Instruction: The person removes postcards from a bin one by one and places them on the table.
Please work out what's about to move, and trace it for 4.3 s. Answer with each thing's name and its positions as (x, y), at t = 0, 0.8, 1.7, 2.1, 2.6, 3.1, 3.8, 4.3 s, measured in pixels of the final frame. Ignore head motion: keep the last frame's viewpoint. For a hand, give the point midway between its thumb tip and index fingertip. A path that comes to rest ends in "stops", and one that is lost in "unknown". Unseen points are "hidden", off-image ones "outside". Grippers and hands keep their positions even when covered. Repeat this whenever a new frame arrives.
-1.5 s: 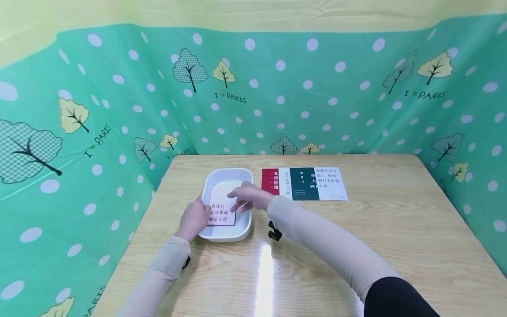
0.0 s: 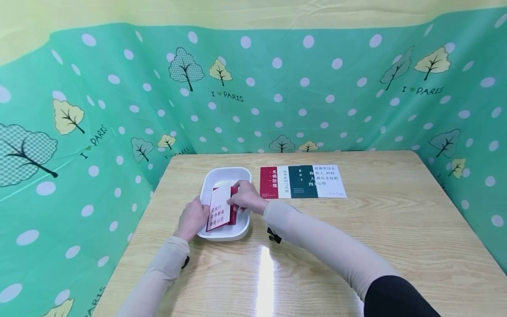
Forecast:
white postcard with red text: (219, 207) (222, 207) (229, 203) (238, 205) (248, 206) (262, 207) (281, 213) (280, 219)
right hand: (227, 198) (226, 201) (239, 198) (249, 201) (260, 205) (275, 206) (294, 213) (293, 220)

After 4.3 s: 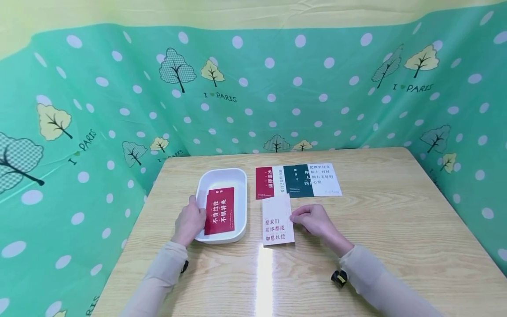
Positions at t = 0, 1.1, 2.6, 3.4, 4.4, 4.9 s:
right hand: (290, 220) (292, 228) (285, 240) (283, 237) stops

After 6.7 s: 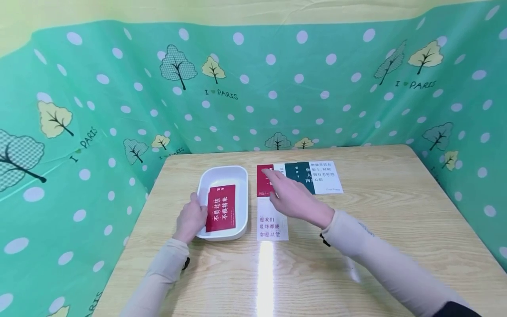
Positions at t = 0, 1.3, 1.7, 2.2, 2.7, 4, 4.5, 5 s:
right hand: (263, 183) (221, 198) (220, 197) (222, 192) (221, 194) (217, 202) (222, 201) (229, 197)

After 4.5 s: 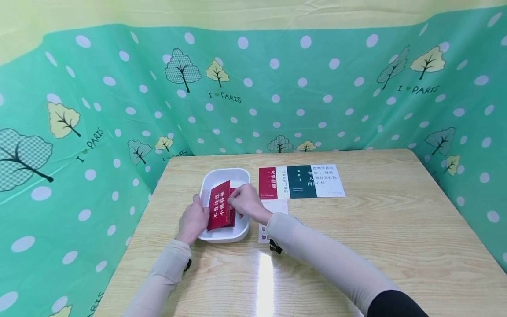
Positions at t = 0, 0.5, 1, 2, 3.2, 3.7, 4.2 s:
red postcard with large white text: (219, 205) (223, 202) (228, 203) (241, 200) (266, 204) (282, 208) (286, 214)
right hand: (225, 203) (231, 199) (236, 199) (251, 198) (279, 203) (294, 207) (300, 213)

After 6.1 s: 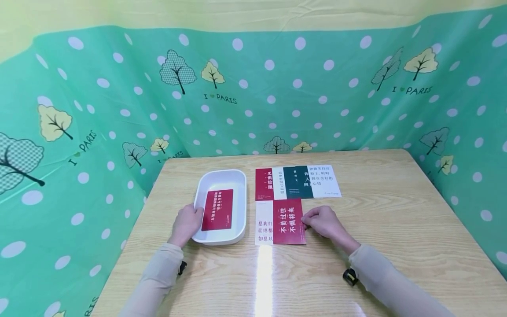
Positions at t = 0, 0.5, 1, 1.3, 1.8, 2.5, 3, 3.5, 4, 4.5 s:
right hand: (301, 221) (302, 223) (302, 224) (302, 225) (303, 226) (303, 225) (303, 225) (303, 225) (301, 215) (283, 189)

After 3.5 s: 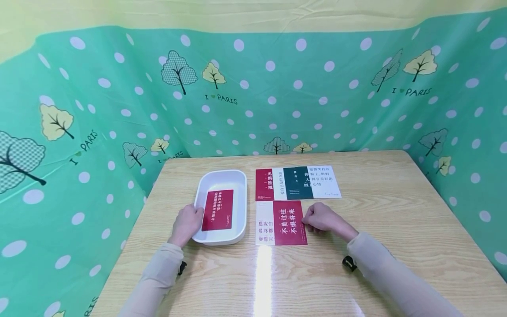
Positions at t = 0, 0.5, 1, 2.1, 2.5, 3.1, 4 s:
right hand: (303, 225) (301, 215) (283, 190) (219, 193) (225, 195) (222, 197) (220, 197)

